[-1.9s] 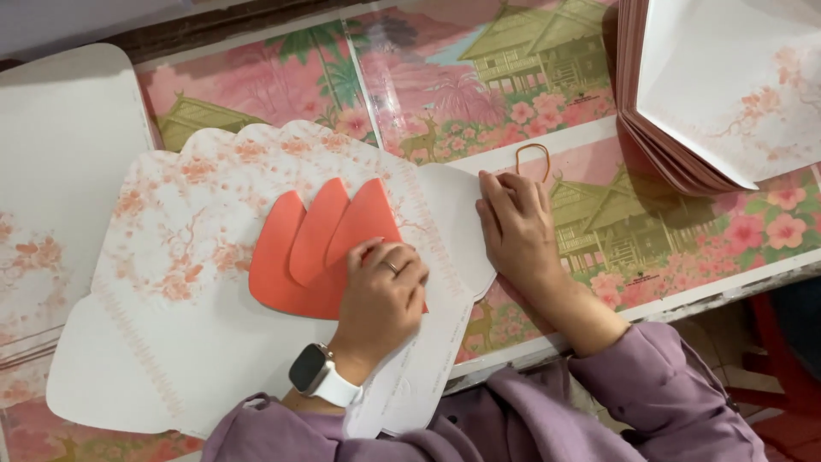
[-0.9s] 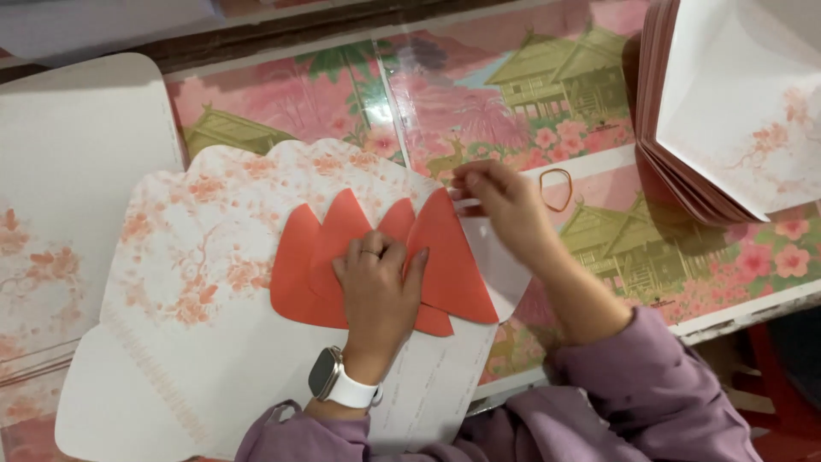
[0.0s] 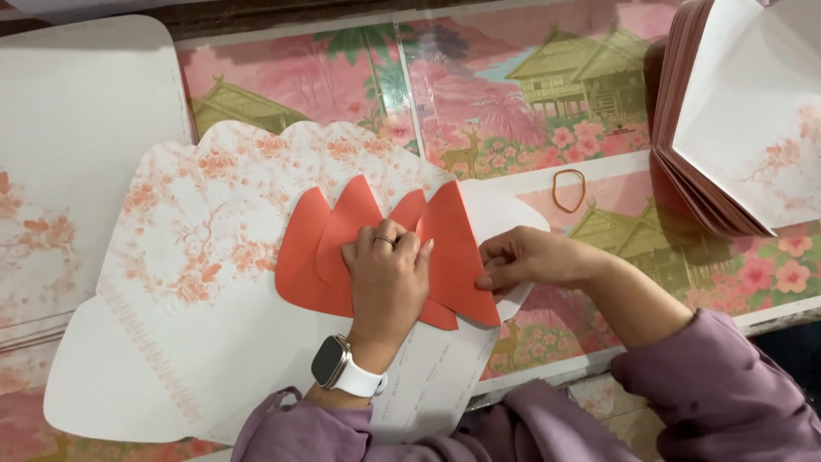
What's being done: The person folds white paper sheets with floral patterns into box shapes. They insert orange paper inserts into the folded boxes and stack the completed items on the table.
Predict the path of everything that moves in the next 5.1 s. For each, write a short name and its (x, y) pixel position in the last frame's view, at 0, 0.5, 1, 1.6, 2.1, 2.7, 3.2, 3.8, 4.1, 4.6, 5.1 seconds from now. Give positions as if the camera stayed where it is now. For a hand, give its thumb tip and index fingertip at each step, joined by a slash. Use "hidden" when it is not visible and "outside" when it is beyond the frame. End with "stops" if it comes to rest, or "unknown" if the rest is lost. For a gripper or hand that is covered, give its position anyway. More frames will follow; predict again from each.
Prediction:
bunch of floral sheets with folded orange flaps: (282, 282) (293, 290) (293, 291) (275, 289) (268, 288) (266, 289) (267, 290) (274, 296) (247, 299) (246, 295) (255, 292)
left hand: (429, 241)/(413, 262) (437, 252)/(411, 253) (467, 298)/(481, 290) (479, 294)/(485, 272) (439, 244)/(411, 260) (429, 245)/(414, 262) (430, 244)/(414, 261) (465, 280)/(477, 261) (456, 295)/(460, 292) (482, 299)/(491, 272) (435, 252)/(414, 264)
right hand: (479, 284)/(492, 280) (503, 303)/(508, 303) (517, 229)/(531, 205) (537, 199)/(505, 166) (468, 200)/(456, 184) (459, 210)/(458, 215) (478, 282)/(485, 288) (523, 239)/(536, 209) (519, 233)/(529, 205) (563, 200)/(520, 177) (454, 231)/(444, 200)

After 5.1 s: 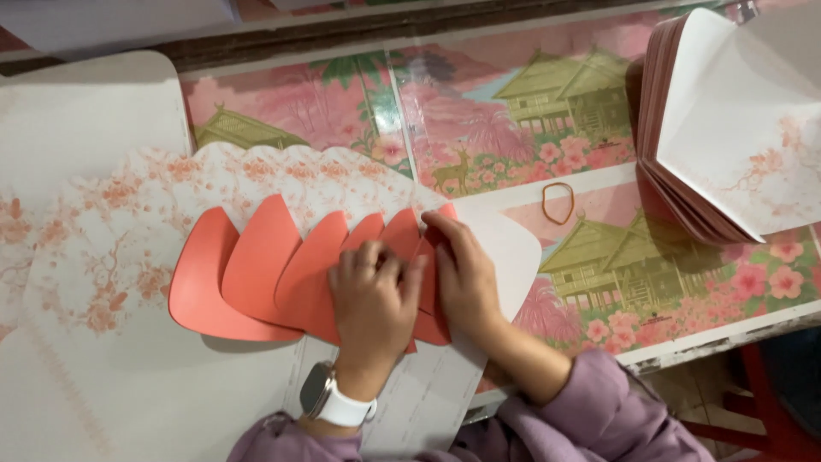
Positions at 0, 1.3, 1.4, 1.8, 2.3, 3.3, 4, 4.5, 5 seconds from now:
bunch of floral sheets with folded orange flaps: (250, 308) (253, 301) (256, 302) (243, 319) (228, 317) (233, 311) (238, 308) (252, 313) (238, 316)
left hand: (423, 265)/(405, 277) (419, 262)/(402, 280) (423, 265)/(401, 283) (485, 331)/(479, 319) (478, 314)/(486, 284) (420, 263)/(403, 281) (420, 265)/(405, 281) (434, 273)/(415, 260) (483, 316)/(500, 288)
right hand: (442, 244)/(431, 215) (482, 338)/(497, 341) (482, 337)/(499, 343) (498, 247)/(514, 215) (530, 221)/(529, 222) (452, 217)/(443, 221) (472, 310)/(481, 313) (500, 299)/(503, 308) (499, 248)/(517, 216)

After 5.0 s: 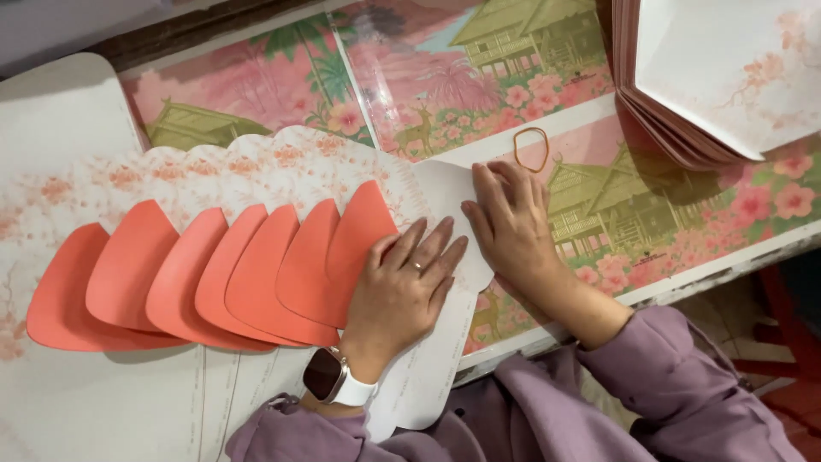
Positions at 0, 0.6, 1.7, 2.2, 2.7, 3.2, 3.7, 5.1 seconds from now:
left hand: (450, 273)/(463, 243) (426, 269)/(435, 258) (385, 228)/(375, 249) (388, 229)/(379, 248) (453, 270)/(454, 261) (450, 271)/(456, 237) (427, 268)/(430, 259) (384, 227)/(373, 248)
right hand: (462, 202)/(476, 166) (421, 187)/(406, 148) (438, 225)/(440, 230) (465, 291)/(472, 288) (469, 208)/(486, 166) (470, 198)/(474, 170) (418, 192)/(407, 154) (448, 274)/(458, 273)

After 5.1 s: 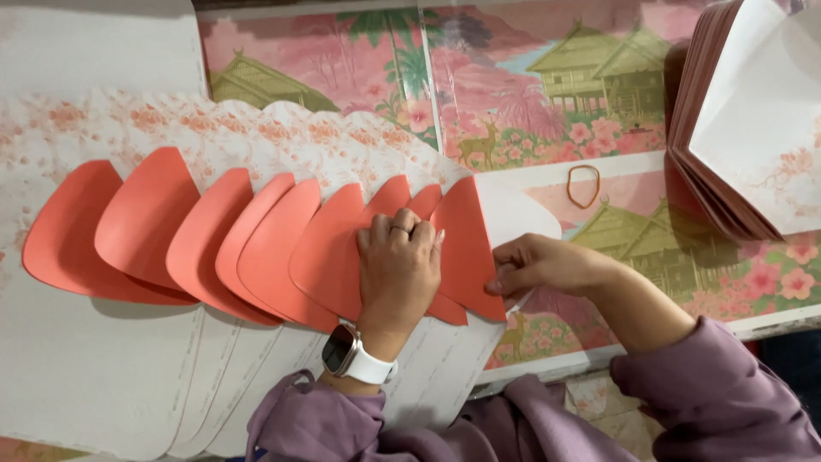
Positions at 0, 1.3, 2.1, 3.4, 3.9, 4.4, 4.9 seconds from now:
bunch of floral sheets with folded orange flaps: (224, 269) (234, 272) (218, 276) (221, 282) (222, 290) (437, 254) (450, 197)
stack of white floral paper sheets: hidden hidden hidden hidden hidden (349, 380) (409, 341)
left hand: (441, 232)/(424, 251) (501, 290)/(513, 263) (456, 237)/(423, 243) (448, 247)/(421, 259) (89, 328)/(136, 263) (424, 302)/(402, 247) (348, 274)/(295, 201)
right hand: (490, 291)/(500, 292) (547, 210)/(545, 195) (484, 195)/(470, 180) (499, 316)/(504, 320) (515, 339)/(527, 268) (564, 266)/(567, 256) (637, 248)/(612, 239)

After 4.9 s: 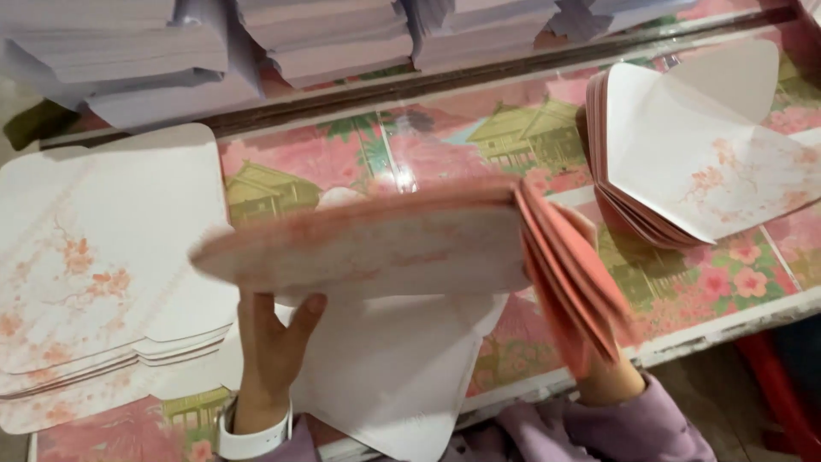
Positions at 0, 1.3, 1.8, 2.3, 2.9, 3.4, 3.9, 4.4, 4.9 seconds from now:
bunch of floral sheets with folded orange flaps: (417, 244) (501, 170) stops
stack of white floral paper sheets: (372, 346) (301, 348) (304, 380) (298, 367) (284, 363) (282, 374) (284, 369) (288, 366) (293, 368)
left hand: (317, 294)/(277, 246) (165, 357)/(149, 380) (396, 365)/(403, 332) (393, 355)/(399, 329) (362, 347)/(367, 321) (340, 324)/(333, 346) (345, 323)/(336, 342) (347, 323)/(338, 341) (380, 352)/(390, 332)
right hand: (566, 260)/(552, 258) (449, 279)/(452, 226) (420, 295)/(424, 274) (425, 292)/(421, 281) (349, 311)/(345, 275) (362, 284)/(354, 286) (380, 327)/(385, 326) (407, 367)/(417, 370) (421, 314)/(430, 281)

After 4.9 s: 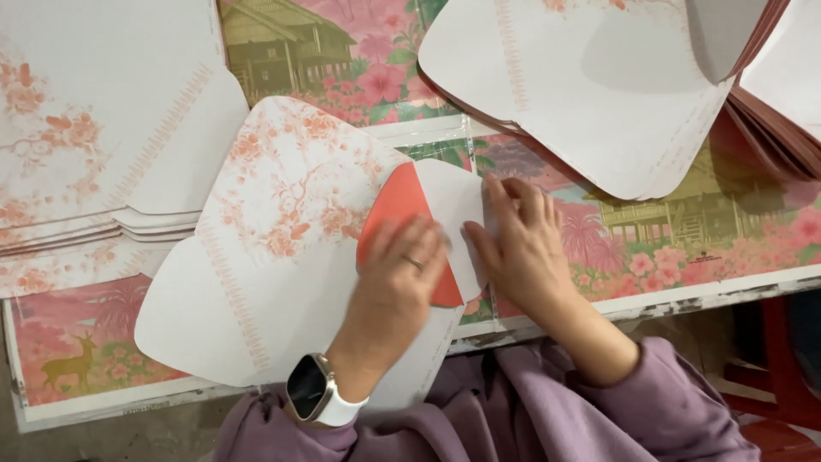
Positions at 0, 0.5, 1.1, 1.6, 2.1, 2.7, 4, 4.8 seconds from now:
stack of white floral paper sheets: (314, 267) (286, 265) (281, 264) (270, 268) (277, 268) (287, 270) (262, 272) (248, 272)
left hand: (421, 261)/(436, 239) (442, 277)/(452, 244) (390, 250)/(395, 255) (380, 230)/(362, 257) (382, 227)/(366, 260) (385, 234)/(360, 258) (432, 265)/(439, 254) (374, 225)/(361, 236)
right hand: (473, 221)/(489, 182) (465, 207)/(481, 173) (406, 223)/(393, 177) (404, 185)/(400, 187) (431, 235)/(437, 240) (471, 272)/(479, 271) (470, 164)/(444, 134) (402, 185)/(395, 193)

